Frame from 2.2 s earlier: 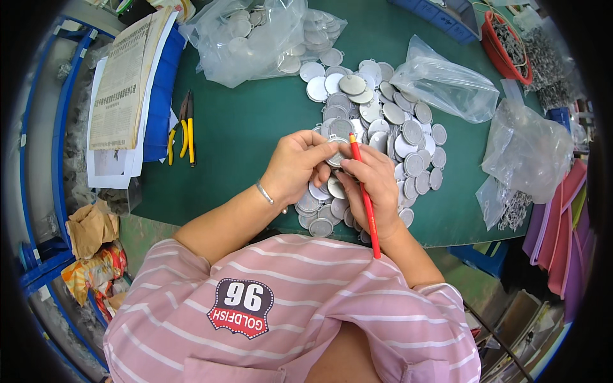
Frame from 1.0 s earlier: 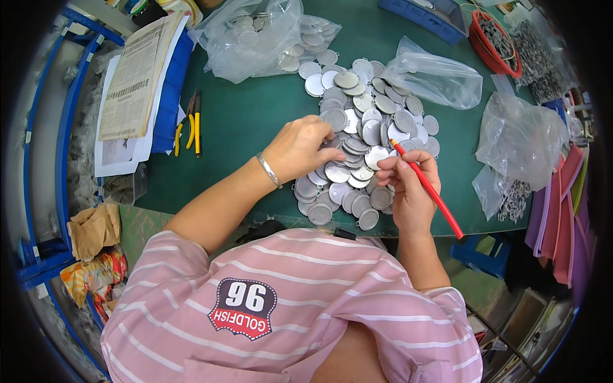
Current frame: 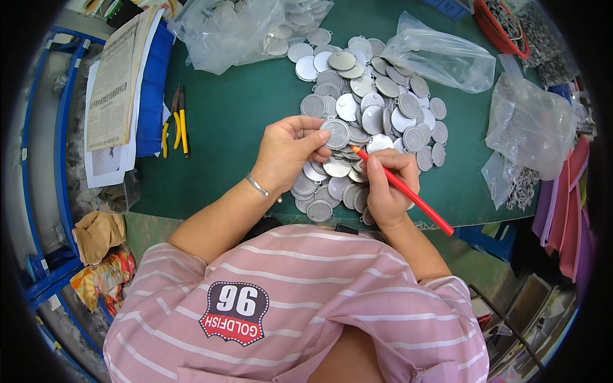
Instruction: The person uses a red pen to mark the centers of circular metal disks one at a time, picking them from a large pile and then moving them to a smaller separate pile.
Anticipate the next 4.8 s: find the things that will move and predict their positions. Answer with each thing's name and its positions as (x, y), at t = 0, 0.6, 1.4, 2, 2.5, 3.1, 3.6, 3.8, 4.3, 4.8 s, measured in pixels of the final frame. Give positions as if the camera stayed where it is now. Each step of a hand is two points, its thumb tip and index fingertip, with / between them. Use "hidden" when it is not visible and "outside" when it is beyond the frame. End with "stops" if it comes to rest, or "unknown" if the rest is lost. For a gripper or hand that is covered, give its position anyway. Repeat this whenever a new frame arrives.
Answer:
red pencil: (404, 190) (394, 192) (399, 191) (385, 192) (396, 193) (395, 191) (397, 191) (400, 191) (407, 173) (415, 177)
silver metal disk: (334, 134) (334, 137) (332, 135) (332, 134) (333, 135) (334, 136) (335, 139) (336, 138) (357, 140) (215, 12)
left hand: (327, 132)/(324, 125) (328, 134)/(325, 127) (325, 132)/(323, 127) (323, 130)/(322, 124) (324, 132)/(323, 126) (324, 134)/(325, 125) (326, 137)/(326, 126) (326, 136)/(326, 125) (334, 138)/(343, 143) (226, 27)/(217, 17)
right hand: (370, 160)/(379, 160) (361, 161)/(369, 162) (366, 163)/(374, 163) (351, 166)/(360, 165) (360, 165)/(369, 165) (361, 162)/(371, 163) (366, 161)/(375, 162) (367, 159)/(375, 159) (379, 143)/(386, 137) (391, 142)/(394, 139)

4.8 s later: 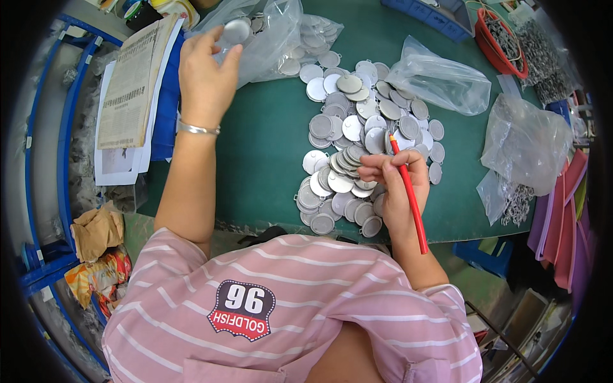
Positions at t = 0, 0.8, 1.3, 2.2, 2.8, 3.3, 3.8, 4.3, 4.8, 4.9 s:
red pencil: (411, 193) (399, 191) (396, 197) (378, 187) (389, 190) (408, 198) (400, 198) (404, 197) (371, 188) (372, 188)
silver metal disk: (321, 126) (340, 145) (336, 144) (345, 150) stops
left hand: (245, 47)/(237, 36) (334, 142)/(333, 133) (333, 143)/(332, 135) (332, 145)/(337, 138) (332, 143)/(335, 135) (336, 149)/(336, 138) (336, 149)/(336, 138) (337, 150)/(336, 139) (331, 143)/(336, 137) (332, 145)/(337, 139)
right hand: (390, 161)/(393, 158) (379, 166)/(384, 155) (371, 170)/(378, 174) (364, 164)/(372, 150) (379, 162)/(379, 148) (385, 171)/(385, 174) (372, 173)/(375, 177) (378, 171)/(382, 173) (353, 168)/(359, 153) (354, 166)/(361, 154)

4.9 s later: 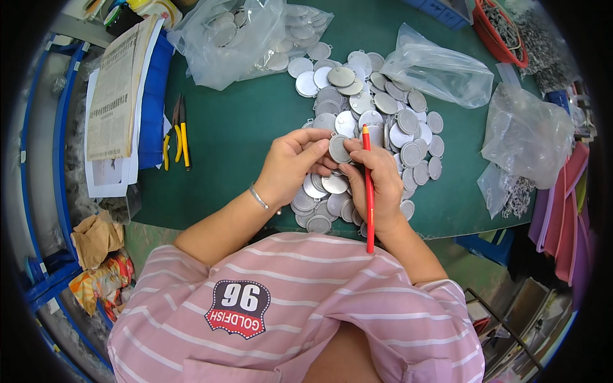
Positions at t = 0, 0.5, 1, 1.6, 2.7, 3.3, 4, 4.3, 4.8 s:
red pencil: (370, 188) (415, 182) (409, 185) (381, 187) (403, 196) (402, 195) (399, 199) (392, 201) (371, 195)
silver metal disk: (340, 148) (311, 91) hidden hidden hidden hidden hidden hidden hidden
silver metal disk: hidden (324, 127) (326, 126) (341, 154) (338, 149) stops
left hand: (326, 143)/(331, 135) (285, 94)/(284, 85) (329, 137)/(328, 113) (341, 154)/(341, 146) (336, 144)/(336, 138) (337, 145)/(337, 138) (336, 143)/(336, 141) (336, 143)/(336, 141) (336, 139)/(340, 137)
right hand: (350, 164)/(357, 153) (392, 148)/(395, 144) (386, 154)/(389, 150) (363, 159)/(370, 149) (370, 168)/(376, 171) (369, 165)/(376, 164) (362, 170)/(368, 174) (356, 173)/(363, 175) (352, 165)/(354, 156)

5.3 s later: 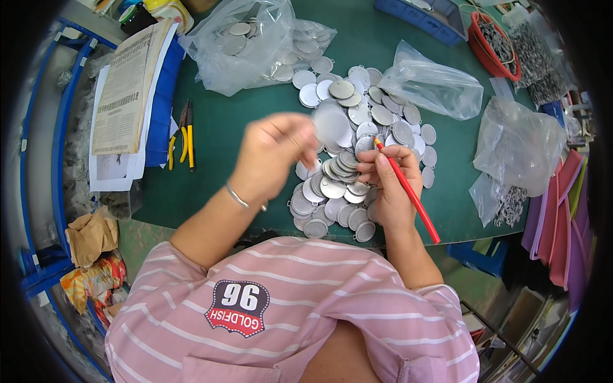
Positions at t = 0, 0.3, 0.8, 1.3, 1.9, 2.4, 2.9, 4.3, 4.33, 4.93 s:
red pencil: (408, 190) (408, 196) (403, 195) (387, 197) (404, 202) (405, 206) (402, 206) (399, 209) stops
silver metal disk: hidden hidden hidden (330, 139) (340, 160) stops
left hand: (306, 123)/(313, 119) (262, 68)/(261, 58) (307, 121)/(306, 104) (319, 139)/(321, 134) (339, 154)/(339, 154) stops
right hand: (382, 155)/(382, 150) (382, 162)/(382, 158) (375, 164)/(377, 158) (364, 164)/(369, 155) (388, 174)/(391, 160) (379, 180)/(384, 181) (376, 180)/(379, 182) (372, 184)/(377, 186) (372, 184)/(377, 186) (368, 185)/(372, 188)

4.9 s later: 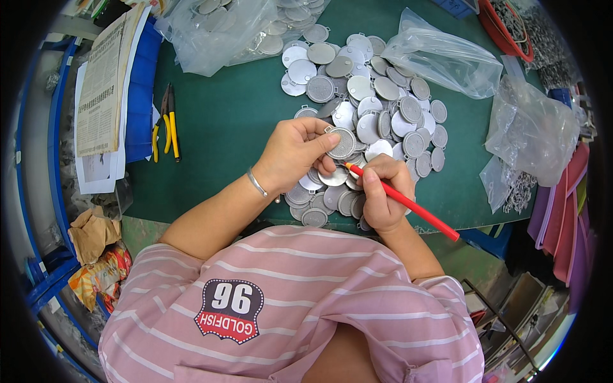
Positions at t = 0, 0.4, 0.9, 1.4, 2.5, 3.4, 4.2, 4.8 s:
red pencil: (403, 200) (379, 187) (428, 172) (418, 176) (413, 180) (413, 188) (389, 186) (460, 137)
silver metal disk: (340, 143) (346, 144) (333, 117) hidden hidden hidden hidden hidden
silver metal disk: hidden hidden hidden hidden (336, 136) (336, 141) (352, 141) (412, 80)
left hand: (337, 136)/(338, 137) (331, 131)/(342, 141) (306, 111)/(309, 103) (310, 89)/(305, 61) (337, 135)/(336, 134) (326, 118)/(336, 137) (336, 130)/(339, 138) (305, 110)/(314, 112)
right hand: (371, 170)/(375, 173) (354, 158)/(360, 145) (402, 136)/(403, 131) (391, 141)/(391, 136) (391, 141)/(390, 124) (383, 157)/(385, 151) (366, 147)/(378, 142) (431, 96)/(433, 96)

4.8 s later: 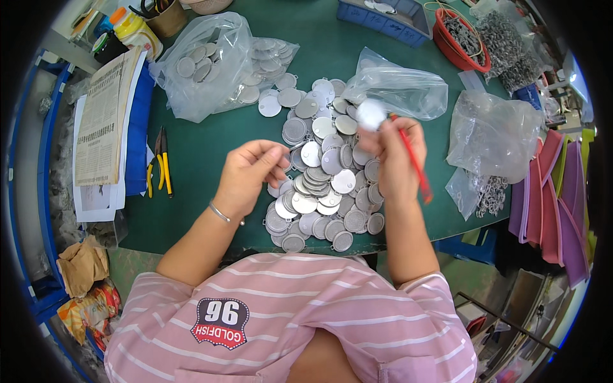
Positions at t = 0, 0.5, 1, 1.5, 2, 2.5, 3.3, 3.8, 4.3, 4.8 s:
red pencil: (414, 157) (400, 176) (357, 192) (375, 205) (374, 210) (368, 208) (365, 215) (367, 214) (357, 217) (338, 209)
silver metal disk: (371, 114) (389, 92) stops
silver metal disk: (294, 129) (294, 126) (309, 160) (306, 172) (307, 172) stops
left hand: (278, 150)/(286, 152) (297, 122)/(292, 114) (302, 158)/(303, 147) (304, 168)/(301, 168) (305, 168)/(303, 169) (305, 169)/(304, 170) (304, 168)/(304, 170) (304, 169)/(302, 170) (305, 168)/(301, 171) (305, 166)/(306, 165)
right hand: (384, 126)/(386, 126) (375, 144)/(379, 142) (329, 166)/(338, 159) (354, 178)/(356, 162) (343, 188)/(347, 192) (340, 184)/(343, 186) (332, 193)/(337, 197) (334, 194)/(339, 198) (324, 196)/(330, 198) (316, 189)/(318, 180)

